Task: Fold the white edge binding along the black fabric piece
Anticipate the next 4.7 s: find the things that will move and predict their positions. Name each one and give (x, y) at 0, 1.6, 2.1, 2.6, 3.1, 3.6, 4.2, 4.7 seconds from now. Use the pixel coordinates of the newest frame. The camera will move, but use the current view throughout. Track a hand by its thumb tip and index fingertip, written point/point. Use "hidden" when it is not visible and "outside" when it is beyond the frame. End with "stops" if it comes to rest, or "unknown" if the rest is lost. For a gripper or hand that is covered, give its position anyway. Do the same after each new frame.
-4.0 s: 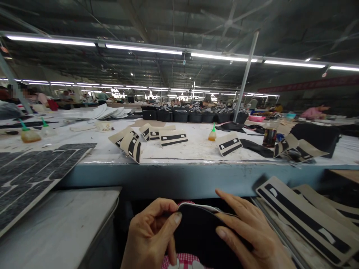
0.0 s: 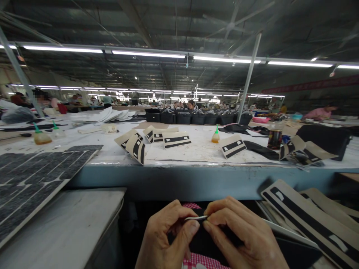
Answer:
black fabric piece with white edge binding: (203, 239) (203, 246) (204, 246) (207, 245) (214, 249) (218, 247) (222, 253) (223, 253)
right hand: (210, 223)/(208, 237) (217, 220)/(225, 234) (219, 219)/(227, 232) (221, 216)/(230, 230) (223, 221)/(230, 236) (226, 225)/(228, 235) (231, 227)/(242, 241) (234, 222)/(238, 238)

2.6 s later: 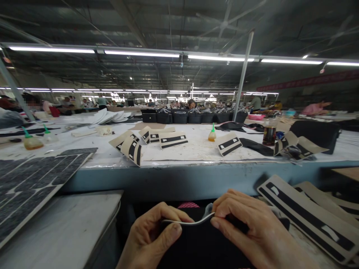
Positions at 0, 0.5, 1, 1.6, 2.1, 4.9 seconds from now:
black fabric piece with white edge binding: (201, 245) (208, 248) (212, 245) (215, 252) (216, 252) (220, 251)
left hand: (188, 222)/(184, 232) (192, 237)/(202, 233) (192, 227)/(201, 236) (198, 244)/(208, 238) (196, 243)/(206, 236) unknown
right hand: (215, 214)/(224, 228) (217, 219)/(223, 234) (220, 223)/(221, 233) (225, 224)/(234, 239) (227, 220)/(231, 235) (223, 223)/(242, 238)

